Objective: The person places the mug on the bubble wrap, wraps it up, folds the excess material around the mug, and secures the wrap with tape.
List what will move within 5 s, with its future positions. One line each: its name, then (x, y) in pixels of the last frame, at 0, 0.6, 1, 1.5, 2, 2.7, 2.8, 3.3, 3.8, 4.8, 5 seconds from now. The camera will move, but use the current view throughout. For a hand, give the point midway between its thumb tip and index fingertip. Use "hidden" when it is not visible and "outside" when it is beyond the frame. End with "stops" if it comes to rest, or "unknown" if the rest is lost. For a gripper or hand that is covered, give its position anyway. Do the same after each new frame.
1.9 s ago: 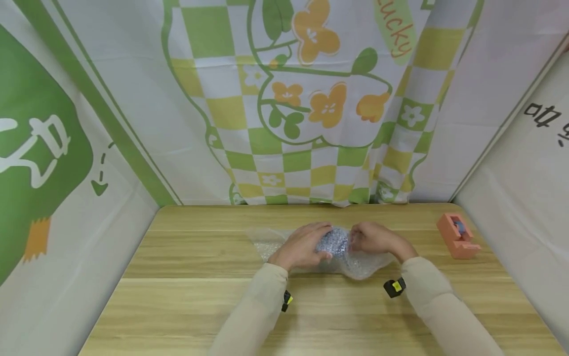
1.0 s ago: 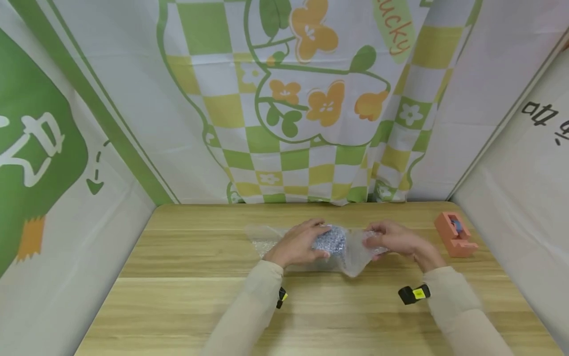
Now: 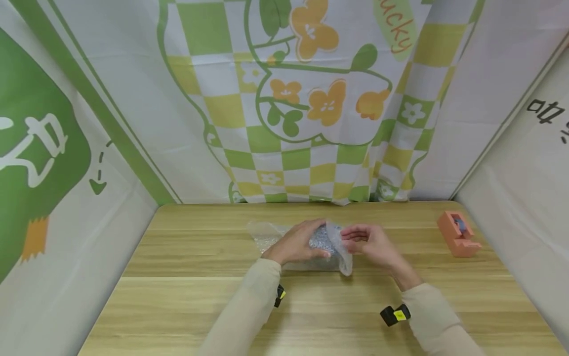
left hand: (321, 236) (317, 232) (315, 233) (290, 251) (289, 239) (288, 248) (288, 251) (289, 260) (285, 259) (291, 227) (288, 225)
right hand: (334, 238) (326, 231) (320, 231) stops

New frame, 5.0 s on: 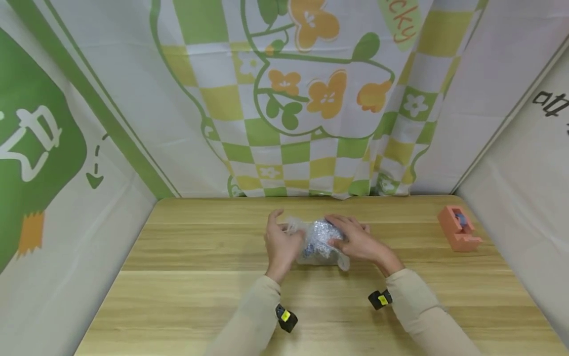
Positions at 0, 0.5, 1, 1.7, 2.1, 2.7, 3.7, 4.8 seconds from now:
blue patterned mug in bubble wrap: (320, 242) (327, 242) stops
left hand: (288, 220) (308, 220) (318, 231) (326, 240) (321, 239) stops
right hand: (319, 227) (319, 227) (320, 229) (324, 231) (325, 223) (327, 227) (408, 215) (458, 236)

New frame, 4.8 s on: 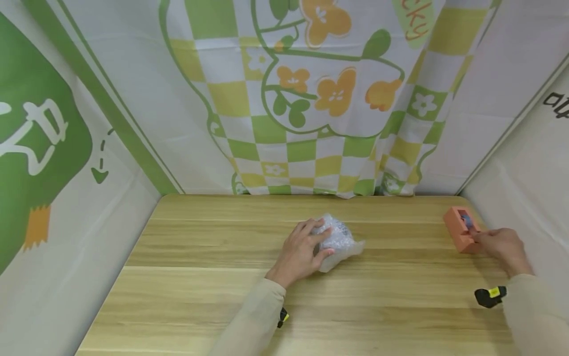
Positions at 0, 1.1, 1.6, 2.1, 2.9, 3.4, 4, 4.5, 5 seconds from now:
strip of clear tape: hidden hidden (478, 240) (483, 245) (488, 249) (485, 247) (481, 244) (482, 245) (478, 249)
right hand: (464, 237) (465, 234) (474, 240) (477, 245) (479, 253) unknown

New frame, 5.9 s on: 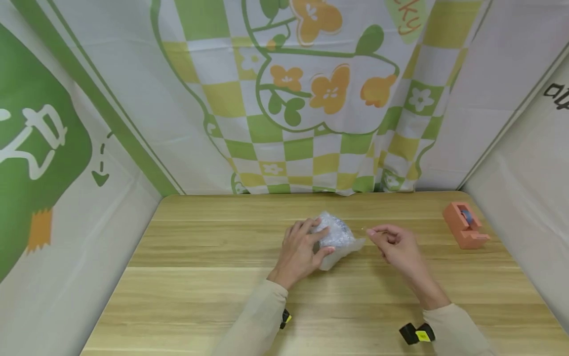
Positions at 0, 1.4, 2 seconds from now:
strip of clear tape: (365, 231) (334, 230) hidden
right hand: (359, 231) (330, 233) unknown

